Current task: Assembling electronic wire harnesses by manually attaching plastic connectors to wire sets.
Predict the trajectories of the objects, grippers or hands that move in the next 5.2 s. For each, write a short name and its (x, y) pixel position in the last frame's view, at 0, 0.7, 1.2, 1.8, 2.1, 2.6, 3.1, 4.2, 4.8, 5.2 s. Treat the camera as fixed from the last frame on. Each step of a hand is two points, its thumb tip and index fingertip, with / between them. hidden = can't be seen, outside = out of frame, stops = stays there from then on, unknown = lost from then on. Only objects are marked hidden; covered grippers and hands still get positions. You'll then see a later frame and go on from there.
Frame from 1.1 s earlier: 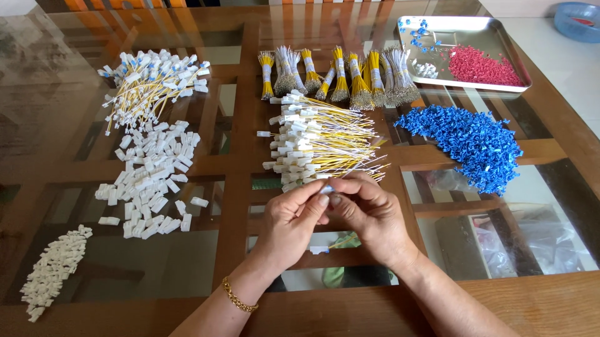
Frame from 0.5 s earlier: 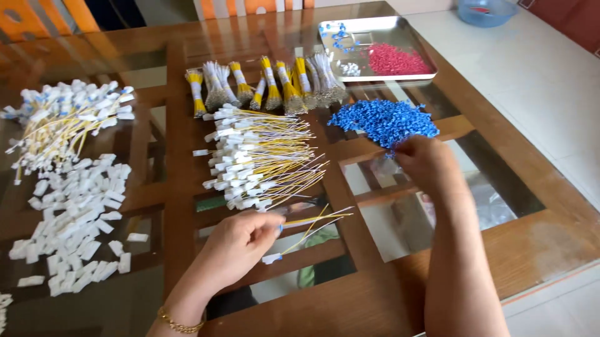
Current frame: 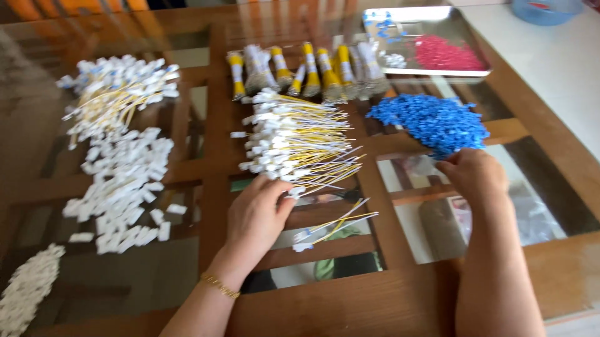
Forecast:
yellow and white wire set with white connector: (309, 189) (310, 170) (317, 162) (338, 168) (320, 185) (313, 186) (329, 181) (340, 225) stops
yellow and white wire set with white connector: hidden hidden hidden hidden hidden hidden hidden hidden (347, 164) (329, 180)
small blue plastic clip: hidden hidden (314, 206) (322, 187) (319, 186) (315, 193) (312, 200) (312, 227) hidden hidden
small blue plastic clip: hidden hidden hidden hidden hidden hidden hidden (365, 172) (328, 189) (322, 190)
left hand: (290, 201)/(289, 191) (293, 193)/(303, 183) (295, 195)/(296, 178) (318, 205)/(314, 189) (321, 206)/(316, 184) (311, 201)/(310, 184) (306, 207)/(313, 193) (310, 182)/(306, 181) (324, 195)/(331, 194) (321, 202)/(325, 185)
right hand: (441, 167)/(448, 171) (461, 159)/(463, 159) (326, 209)/(316, 202) (324, 189)/(323, 185) (316, 188)/(316, 186) (314, 192)/(308, 181) (371, 180)/(359, 175) (362, 179)/(367, 164) (327, 194)/(332, 185) (319, 198)/(325, 187)

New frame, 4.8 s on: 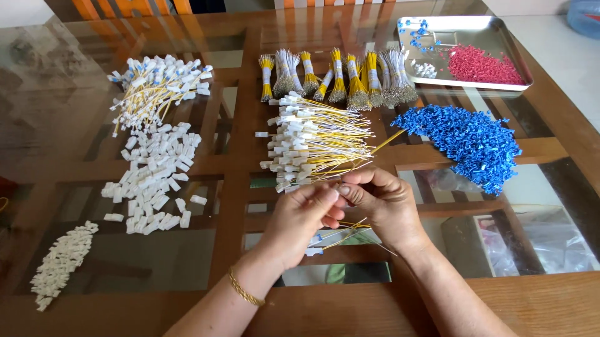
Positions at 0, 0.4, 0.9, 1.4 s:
yellow and white wire set with white connector: (358, 163) (340, 177) (340, 169) (347, 210)
small blue plastic clip: (338, 186) (332, 188) (325, 184) (322, 220)
left hand: (333, 192)/(341, 191) (330, 198)/(335, 182) (319, 192)/(326, 179) (316, 225)/(329, 218)
right hand: (337, 191)/(343, 182) (329, 195)/(335, 184) (318, 197)/(321, 187) (465, 164)/(466, 161)

